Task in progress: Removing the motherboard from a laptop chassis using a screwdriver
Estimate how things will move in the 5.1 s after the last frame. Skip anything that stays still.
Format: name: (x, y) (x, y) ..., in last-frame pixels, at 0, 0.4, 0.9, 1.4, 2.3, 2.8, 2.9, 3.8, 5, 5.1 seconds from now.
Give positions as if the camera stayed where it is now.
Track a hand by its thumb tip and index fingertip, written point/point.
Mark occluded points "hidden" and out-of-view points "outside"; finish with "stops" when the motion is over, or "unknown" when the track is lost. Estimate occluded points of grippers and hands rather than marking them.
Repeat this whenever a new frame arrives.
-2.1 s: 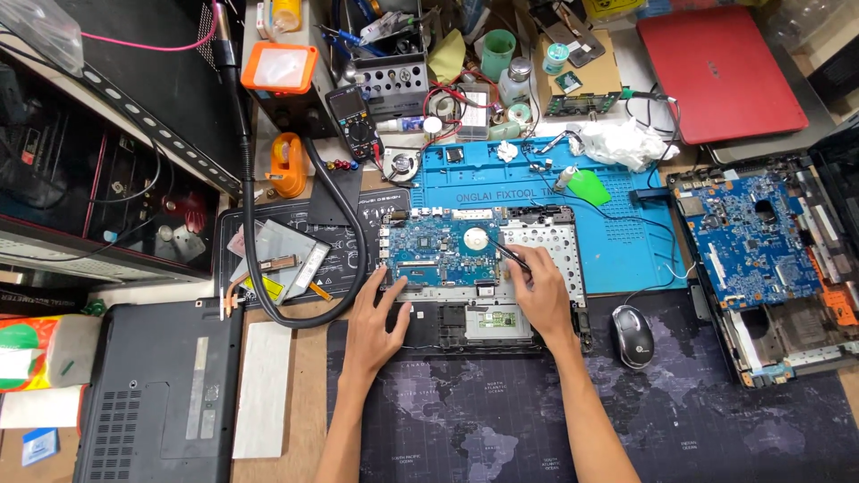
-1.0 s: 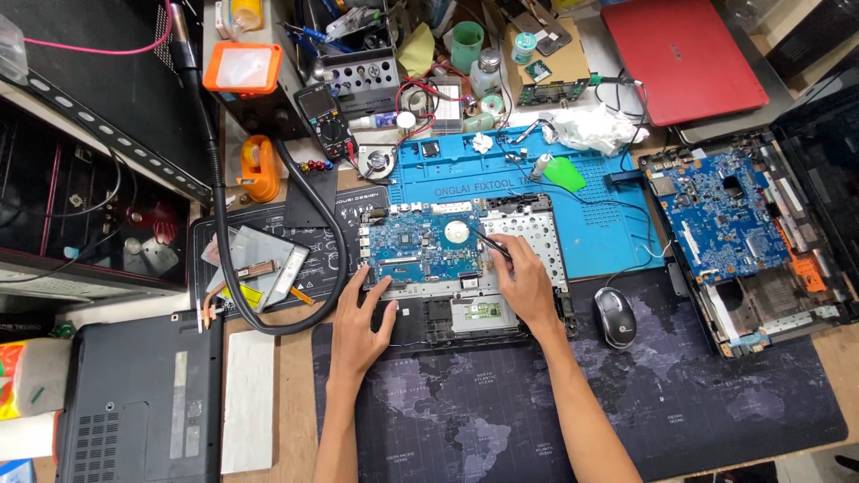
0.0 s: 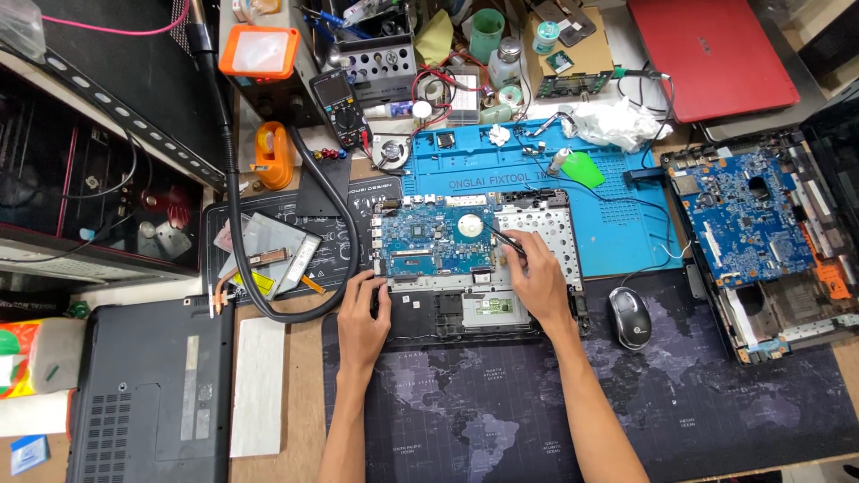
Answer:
dark metal tweezers: (509, 241) (498, 247) (392, 285) stops
right hand: (504, 247)/(500, 235) (495, 254)/(490, 245) (399, 292)/(390, 284) (395, 289)/(388, 284) stops

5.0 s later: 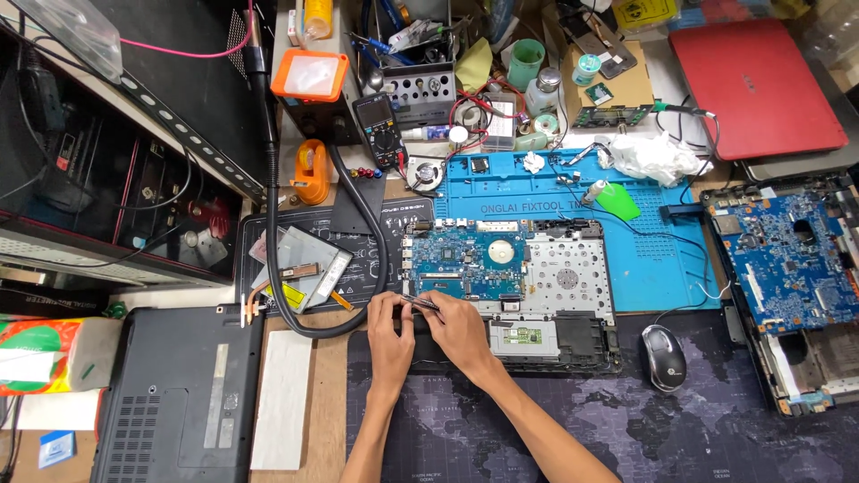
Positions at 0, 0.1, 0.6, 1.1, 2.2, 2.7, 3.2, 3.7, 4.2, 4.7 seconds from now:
dark metal tweezers: (421, 303) (421, 304) (423, 305) (422, 304) (421, 306) (421, 306) (421, 304) (421, 307) (523, 254) (543, 248)
left hand: (407, 305)/(406, 310) (406, 305)/(407, 311) (407, 308)/(405, 312) (408, 307)/(406, 312) (408, 308)/(406, 312) (406, 307)/(406, 309) (406, 307)/(406, 312) (406, 309)/(407, 310) (412, 297)/(402, 278) (416, 289)/(404, 274)
right hand: (420, 305)/(419, 306) (420, 306)/(420, 307) (420, 307)/(418, 308) (420, 307)/(417, 307) (420, 310)/(416, 304) (421, 309)/(415, 300) (420, 308)/(416, 303) (419, 314)/(416, 309) (508, 254)/(505, 254) (520, 251)/(533, 253)

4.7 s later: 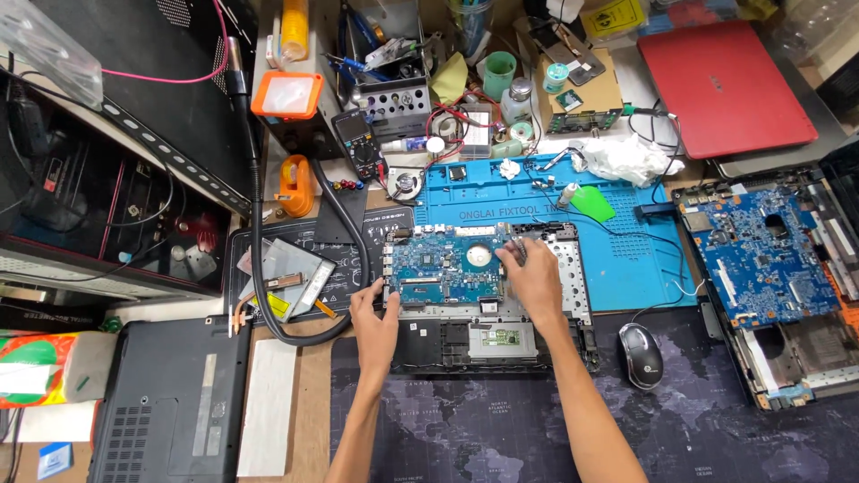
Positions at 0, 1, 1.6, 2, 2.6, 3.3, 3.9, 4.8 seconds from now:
small blue laptop motherboard: (446, 268) (452, 279) (515, 320) (531, 315) (437, 363) (316, 412) (341, 366) (460, 274)
laptop chassis with silver keyboard plate: (486, 299) (483, 302) (478, 300) (478, 304) (352, 332) (265, 372) (244, 381) (244, 381)
dark metal tweezers: (518, 251) (527, 249) (562, 296) (560, 302) (352, 345) (272, 355) (338, 323) (524, 269)
left hand: (395, 294)/(384, 280) (378, 288)/(377, 277) (374, 285)/(376, 273) (375, 296)/(375, 280) (238, 337)/(237, 320) (145, 365)/(146, 362) (190, 330)/(174, 318) (409, 288)/(396, 266)
right hand: (495, 255)/(510, 256) (505, 252)/(509, 249) (561, 288)/(580, 269) (581, 285)/(585, 275) (462, 309)/(466, 296) (351, 344)/(355, 333) (384, 310)/(387, 303) (525, 252)/(526, 253)

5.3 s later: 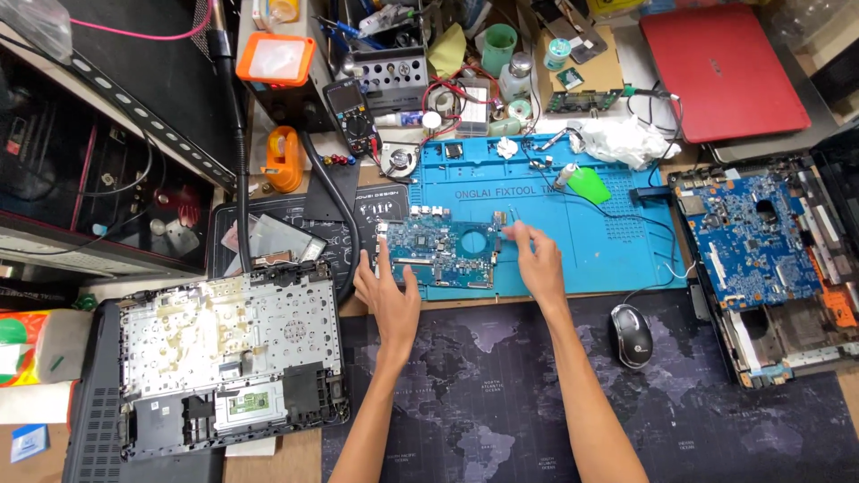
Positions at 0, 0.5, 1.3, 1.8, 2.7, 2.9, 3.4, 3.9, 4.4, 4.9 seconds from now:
dark metal tweezers: (517, 225) (549, 224) (528, 227) stops
small dropper bottle with white cap: (565, 176) (565, 176) (574, 174) (527, 229) (517, 249) (518, 251) (516, 248) stops
left hand: (405, 269)/(382, 241) (470, 284)/(449, 248) (462, 281)/(447, 250) (452, 275)/(433, 247) (453, 276)/(434, 248) (454, 275)/(434, 248) (451, 274)/(432, 251) (449, 273)/(430, 253) (451, 272)/(426, 251) (438, 265)/(393, 249)
right hand: (517, 224)/(501, 231) (542, 229)/(554, 213) (563, 166)/(574, 162) (529, 226)/(515, 226) (509, 254)/(516, 218) (510, 255)/(524, 219) (501, 250)/(518, 238) (510, 250)/(517, 243) (510, 250)/(509, 235) (509, 251)/(506, 238)

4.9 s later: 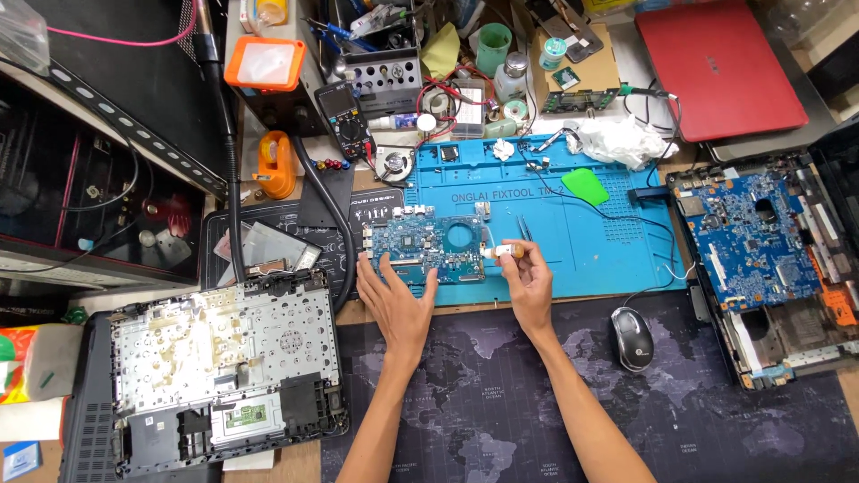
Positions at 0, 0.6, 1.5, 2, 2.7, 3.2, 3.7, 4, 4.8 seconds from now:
left hand: (434, 271)/(387, 255) (432, 267)/(388, 252) (431, 268)/(393, 256) (431, 270)/(394, 257) (433, 269)/(390, 250) (434, 268)/(391, 242) stops

